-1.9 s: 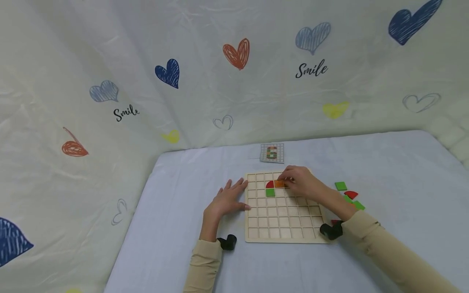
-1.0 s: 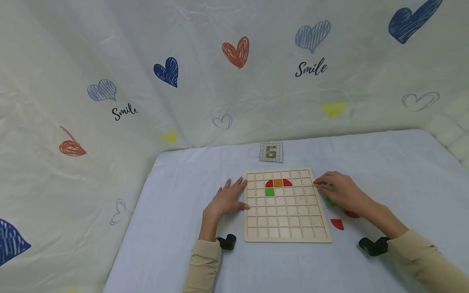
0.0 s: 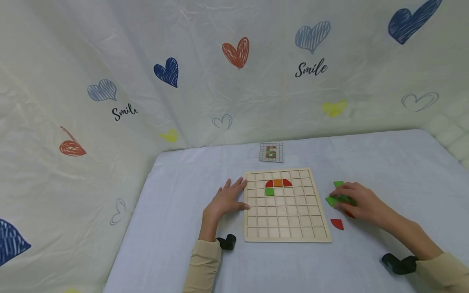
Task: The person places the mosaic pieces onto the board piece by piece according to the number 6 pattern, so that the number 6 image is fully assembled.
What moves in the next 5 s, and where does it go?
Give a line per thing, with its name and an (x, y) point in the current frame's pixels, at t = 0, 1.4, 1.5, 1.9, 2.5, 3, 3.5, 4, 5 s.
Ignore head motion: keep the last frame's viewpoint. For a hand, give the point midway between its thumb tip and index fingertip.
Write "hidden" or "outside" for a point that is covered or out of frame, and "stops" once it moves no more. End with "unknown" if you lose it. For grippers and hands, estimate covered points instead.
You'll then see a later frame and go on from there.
orange square tile: hidden (352, 205) (351, 205) (338, 203) (321, 199) (306, 199) (292, 198) (280, 200) (270, 201)
right hand: (341, 204) (355, 207) (354, 206) (345, 203) (330, 202) (314, 200) (300, 199) (288, 200) (279, 203)

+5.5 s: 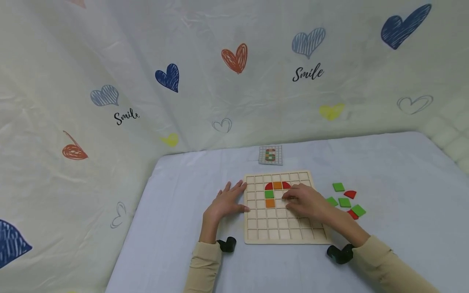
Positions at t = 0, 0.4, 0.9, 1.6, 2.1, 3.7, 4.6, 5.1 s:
green square tile: (332, 201) (332, 201) (332, 201) (330, 202) (327, 203) (314, 198) (290, 201) (282, 202)
right hand: (291, 204) (306, 202) (330, 204) (337, 206) (333, 203) (323, 199) (298, 202) (290, 204)

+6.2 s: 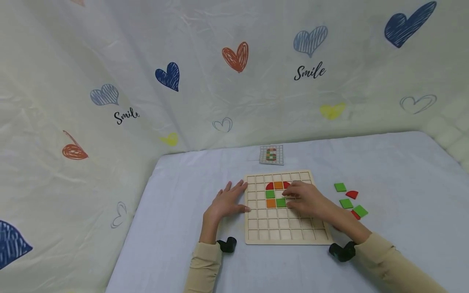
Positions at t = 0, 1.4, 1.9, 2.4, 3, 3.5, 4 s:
red quarter-circle tile: (352, 195) (351, 193) (351, 194) (353, 195) (342, 193) (319, 198) (303, 200)
right hand: (292, 201) (355, 198) (356, 198) (357, 199) (346, 198) (325, 198) (309, 199)

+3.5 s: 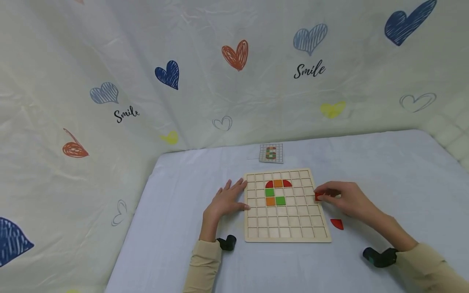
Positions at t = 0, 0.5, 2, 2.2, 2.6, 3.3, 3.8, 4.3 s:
red quarter-circle tile: (319, 196) (303, 198) (290, 201) stops
right hand: (324, 197) (308, 198) (295, 201) (298, 200) (315, 196) (340, 187) stops

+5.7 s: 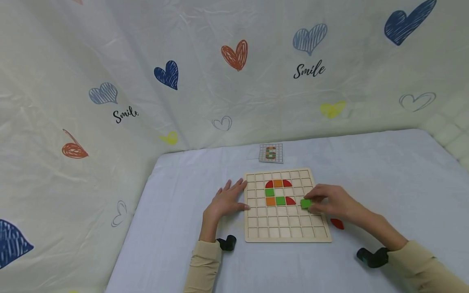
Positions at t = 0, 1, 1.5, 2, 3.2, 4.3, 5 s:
green square tile: (306, 203) (292, 210) stops
red quarter-circle tile: (338, 223) (338, 223) (338, 223) (338, 223) (338, 223) (332, 221) (318, 218)
right hand: (313, 206) (299, 212) (299, 212) (308, 210) (343, 211) (338, 223) (321, 222)

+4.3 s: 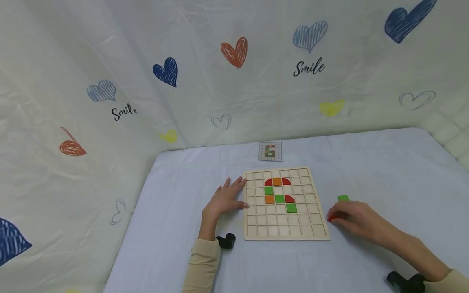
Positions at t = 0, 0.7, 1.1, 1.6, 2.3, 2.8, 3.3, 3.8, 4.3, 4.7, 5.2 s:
red quarter-circle tile: (331, 219) (317, 217) (304, 217) (295, 218) stops
right hand: (337, 221) (320, 221) (308, 220) (299, 221) (297, 221) (298, 220) (301, 218) (320, 212) (342, 204) stops

